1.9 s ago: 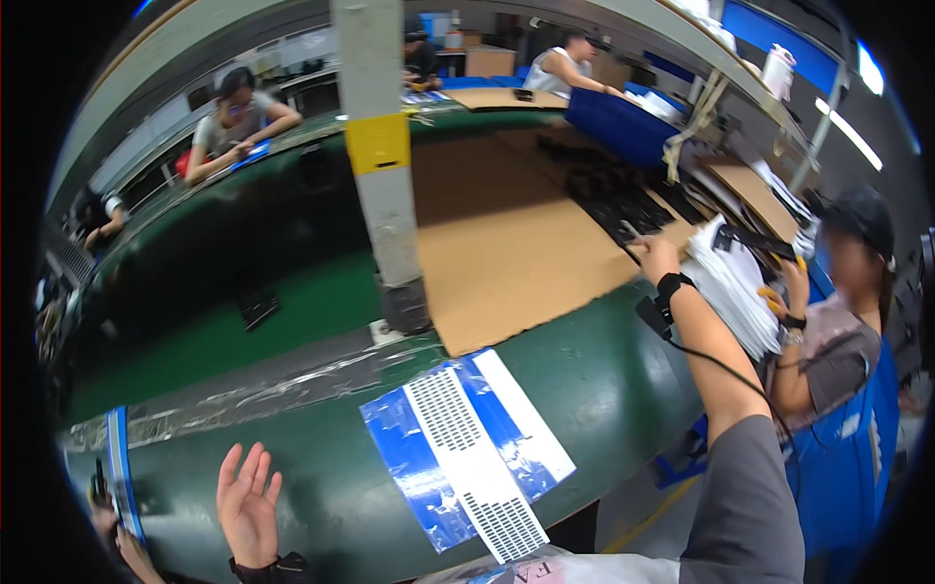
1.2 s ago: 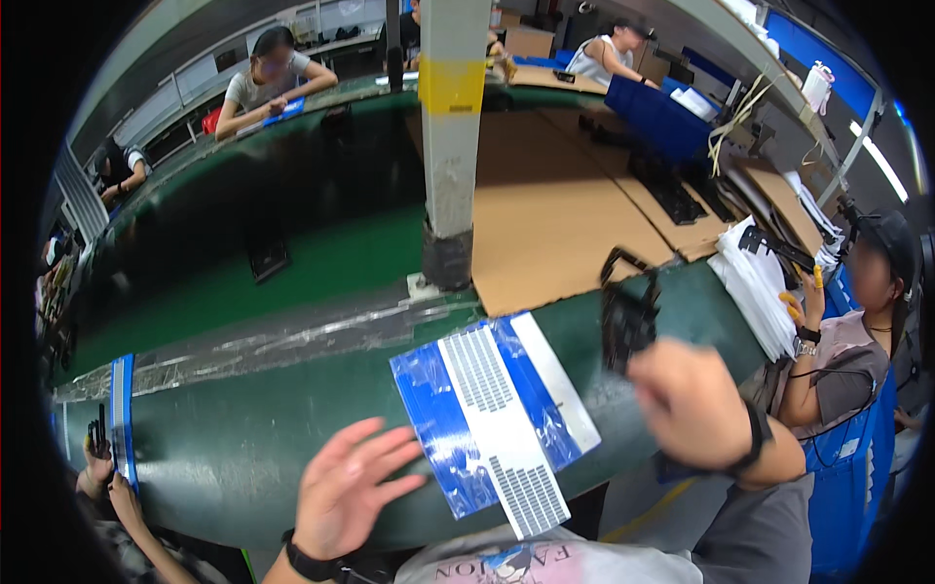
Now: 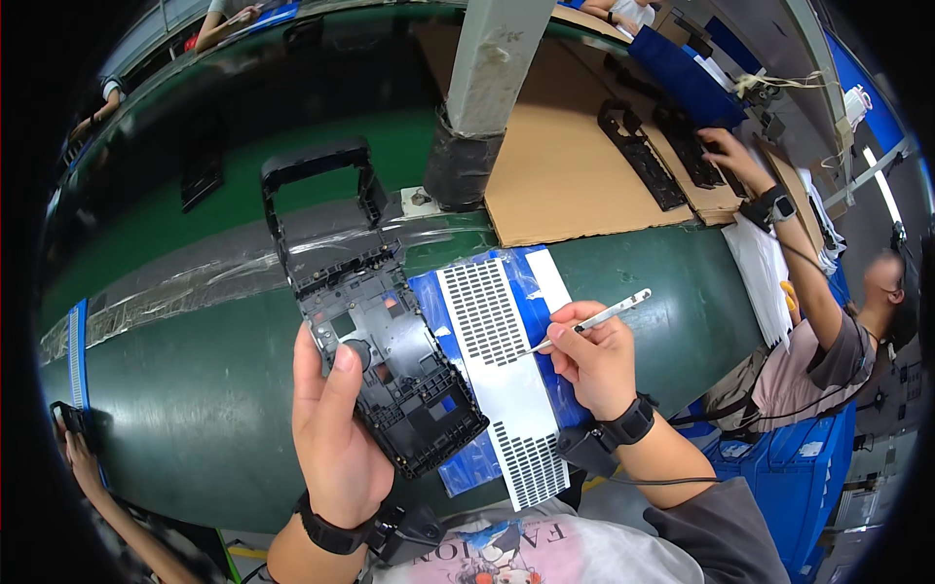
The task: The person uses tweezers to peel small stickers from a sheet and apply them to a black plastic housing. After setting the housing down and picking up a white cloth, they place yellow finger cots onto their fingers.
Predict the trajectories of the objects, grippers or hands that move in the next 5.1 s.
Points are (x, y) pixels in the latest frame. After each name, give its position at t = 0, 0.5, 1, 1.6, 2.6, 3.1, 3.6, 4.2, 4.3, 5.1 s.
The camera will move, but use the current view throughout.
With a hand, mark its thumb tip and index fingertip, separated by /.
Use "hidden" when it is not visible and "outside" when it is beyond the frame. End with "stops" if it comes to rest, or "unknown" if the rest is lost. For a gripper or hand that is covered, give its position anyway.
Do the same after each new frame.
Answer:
metal tweezers: (592, 321) (591, 337) (533, 382) (532, 380) (542, 372) (578, 331) (579, 327) (535, 356) (530, 356) (520, 348)
black plastic housing: (373, 328) (372, 335) (385, 346) hidden (373, 318) (263, 321) (288, 322) (400, 344) (393, 345) (387, 345)
left hand: (341, 349)/(346, 303) (369, 357)/(360, 302) (377, 364)/(377, 304) unknown
right hand: (555, 329)/(557, 318) (562, 350)/(555, 328) (499, 404)/(491, 368) (489, 400)/(479, 367) (501, 391)/(489, 348) (542, 341)/(541, 322) (539, 338)/(538, 320) (485, 382)/(478, 340) (488, 373)/(485, 328) (467, 371)/(463, 328)

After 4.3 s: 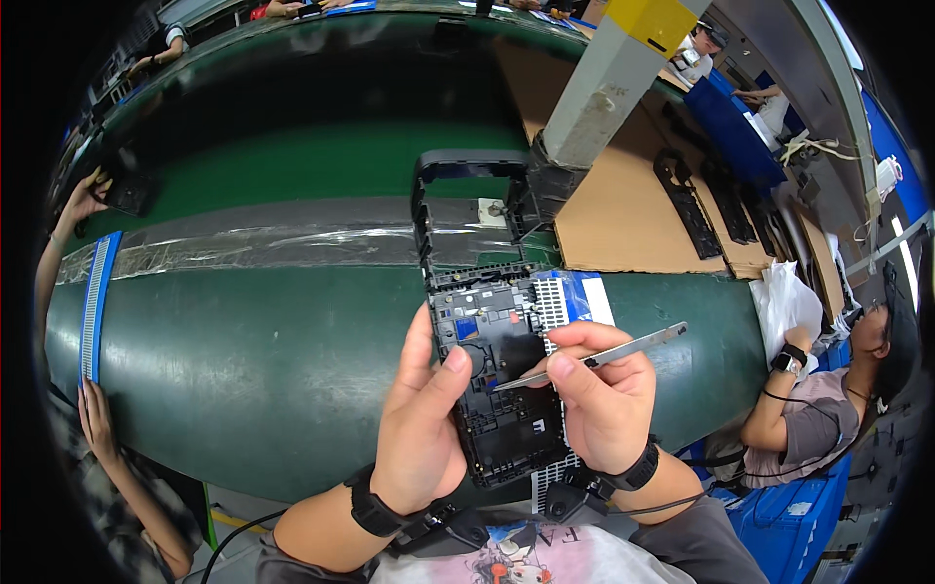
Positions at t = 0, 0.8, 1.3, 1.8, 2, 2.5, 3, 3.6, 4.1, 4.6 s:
metal tweezers: (593, 359) (588, 350) (674, 347) (733, 359) hidden hidden hidden (620, 335) (618, 341) (585, 388)
black plastic housing: (489, 328) (479, 329) (473, 329) (422, 119) stops
black plastic housing: (688, 206) (688, 206) (688, 206) (688, 206) (688, 206) (740, 339) (452, 351) (444, 326) (445, 324) (475, 334)
right hand: (556, 369)/(557, 331) (540, 365)/(540, 327) (657, 342)/(651, 318) (719, 343)/(714, 337) (733, 277)/(729, 264) (727, 369)/(736, 362) (716, 432)/(685, 423) (591, 340)/(592, 335) (590, 343)/(592, 337) (550, 405)/(552, 378)

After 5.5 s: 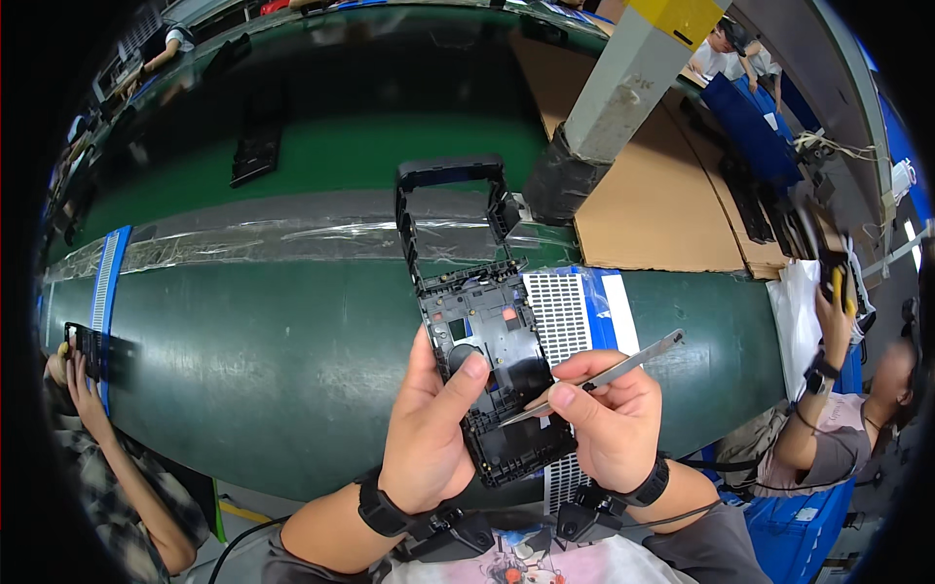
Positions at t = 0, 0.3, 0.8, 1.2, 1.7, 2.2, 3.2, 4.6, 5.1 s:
metal tweezers: (596, 381) (592, 377) (644, 357) (632, 340) (637, 342) (599, 356) (586, 352) (503, 415) (576, 329)
black plastic housing: (482, 328) (476, 325) (459, 317) (426, 305) (440, 314) (502, 340) (492, 337) (336, 275) (462, 313)
left hand: (482, 359)/(474, 304) (477, 352)/(468, 298) (473, 434)/(405, 302) (415, 352)/(390, 266) (408, 324)/(412, 272) (468, 350)/(466, 289) (454, 351)/(451, 290) (288, 275)/(311, 237) (422, 330)/(424, 268)
right hand: (560, 394)/(560, 364) (552, 393)/(551, 363) (625, 360)/(623, 334) (600, 343)/(601, 333) (610, 344)/(609, 331) (561, 372)/(564, 340) (543, 367)/(547, 335) (535, 356)/(503, 341) (525, 347)/(528, 312)

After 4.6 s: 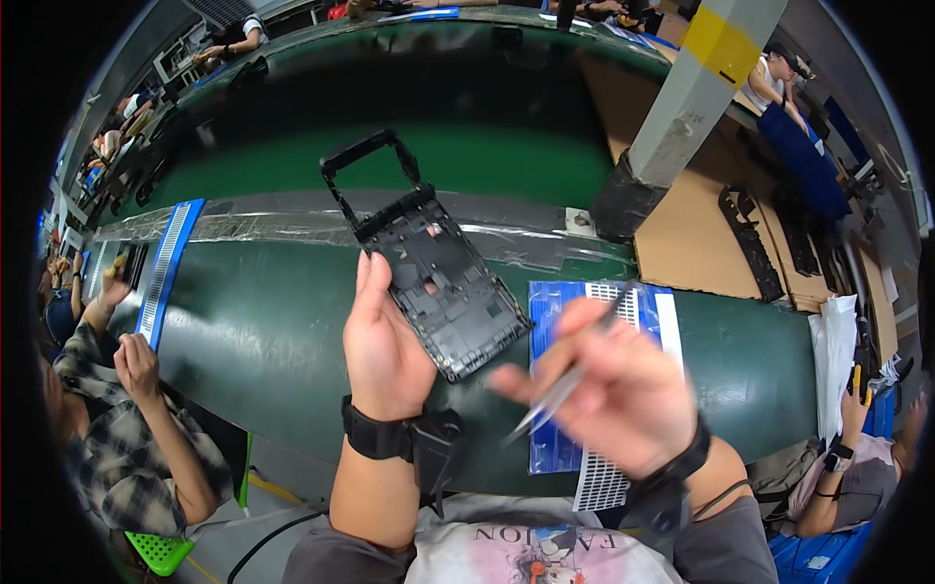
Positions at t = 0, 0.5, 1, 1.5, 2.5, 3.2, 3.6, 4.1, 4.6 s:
metal tweezers: (567, 380) (629, 324) (621, 331) (621, 330) (658, 332) (763, 296) (747, 306) (719, 322) (678, 343)
black plastic housing: (424, 263) (549, 290) (534, 284) (534, 287) (520, 336) (386, 122) stops
black plastic housing: (751, 244) (751, 244) (751, 244) (751, 244) (751, 244) (751, 244) (770, 300) (570, 376) (517, 316)
left hand: (380, 257)/(403, 227) (500, 313)/(502, 265) (499, 314)/(509, 272) (500, 318)/(505, 268) (495, 386)/(473, 305) (344, 271)/(372, 250) (508, 399)/(518, 355) (563, 369)/(582, 343) (497, 308)/(518, 290)
right hand: (597, 333)/(573, 318) (586, 335)/(590, 307) (585, 341)/(592, 310) (580, 341)/(586, 311) (675, 322)/(659, 308) (763, 316)/(756, 305) (768, 358)/(774, 349) (781, 461)/(727, 472) (642, 343)/(643, 340)

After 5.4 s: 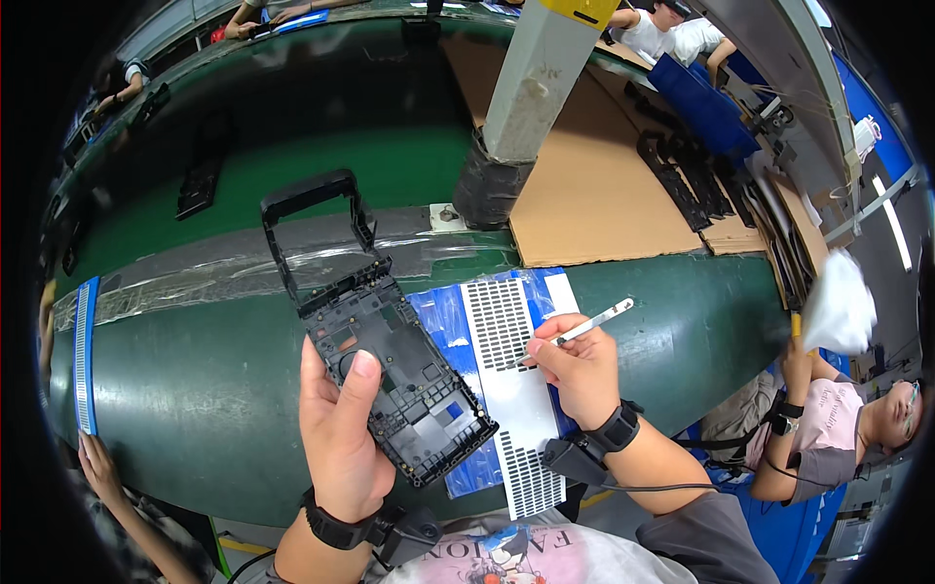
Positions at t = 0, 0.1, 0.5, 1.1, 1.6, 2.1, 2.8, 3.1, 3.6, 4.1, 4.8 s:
metal tweezers: (579, 330) (583, 329) (544, 397) (533, 396) (556, 387) (608, 403) (572, 328) (572, 331) (581, 386) (553, 413) (569, 405)
black plastic housing: (380, 343) (381, 341) (431, 356) (424, 351) (423, 336) (316, 384) (328, 400) (335, 376) (423, 383) (448, 388) (440, 377)
left hand: (359, 349)/(350, 312) (366, 352)/(355, 312) (413, 363)/(411, 317) (416, 371)/(408, 319) (450, 446)/(388, 315) (311, 480)/(275, 354) (297, 439)/(279, 367) (287, 412)/(292, 353) (388, 402)/(387, 342) (401, 416)/(410, 346) (453, 466)/(372, 348)
right hand: (533, 345)/(539, 332) (547, 341)/(552, 326) (501, 422)/(502, 394) (492, 418)/(488, 384) (498, 415)/(496, 378) (554, 420)/(546, 406) (537, 335)/(540, 333) (534, 342)/(535, 333) (543, 404)/(542, 376) (503, 433)/(500, 405) (501, 435)/(500, 408)

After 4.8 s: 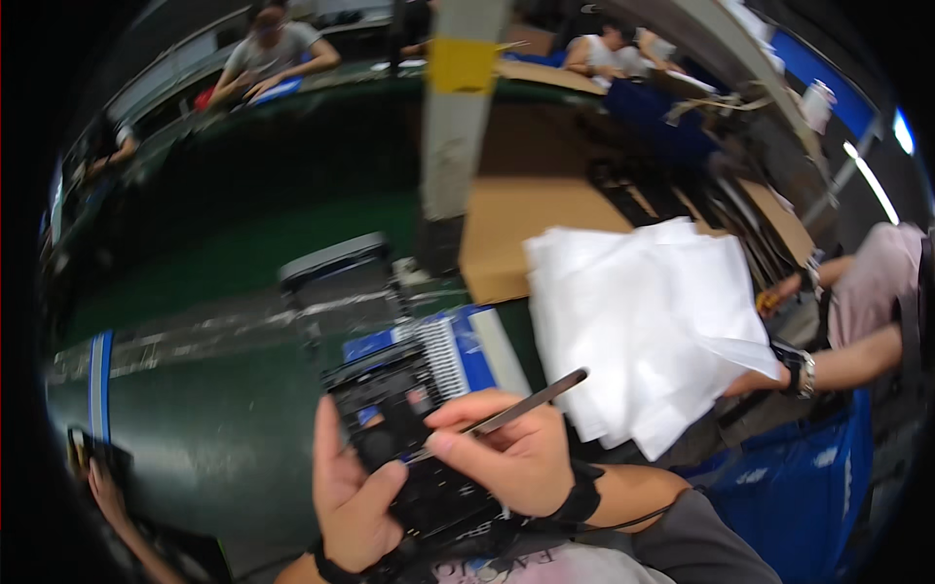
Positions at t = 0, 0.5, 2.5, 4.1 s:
metal tweezers: (500, 418) (680, 464) (550, 370) hidden
black plastic housing: (392, 401) (646, 276) (253, 206) (253, 206)
black plastic housing: hidden hidden (616, 184) (622, 203)
stack of white cloth sheets: hidden (662, 349) (272, 179) (272, 179)
left hand: (403, 470)/(339, 383) (657, 282)/(664, 267) (86, 367)/(77, 344) unknown
right hand: (442, 445)/(440, 423) (669, 458)/(655, 449) (485, 410)/(460, 402) (646, 250)/(644, 241)

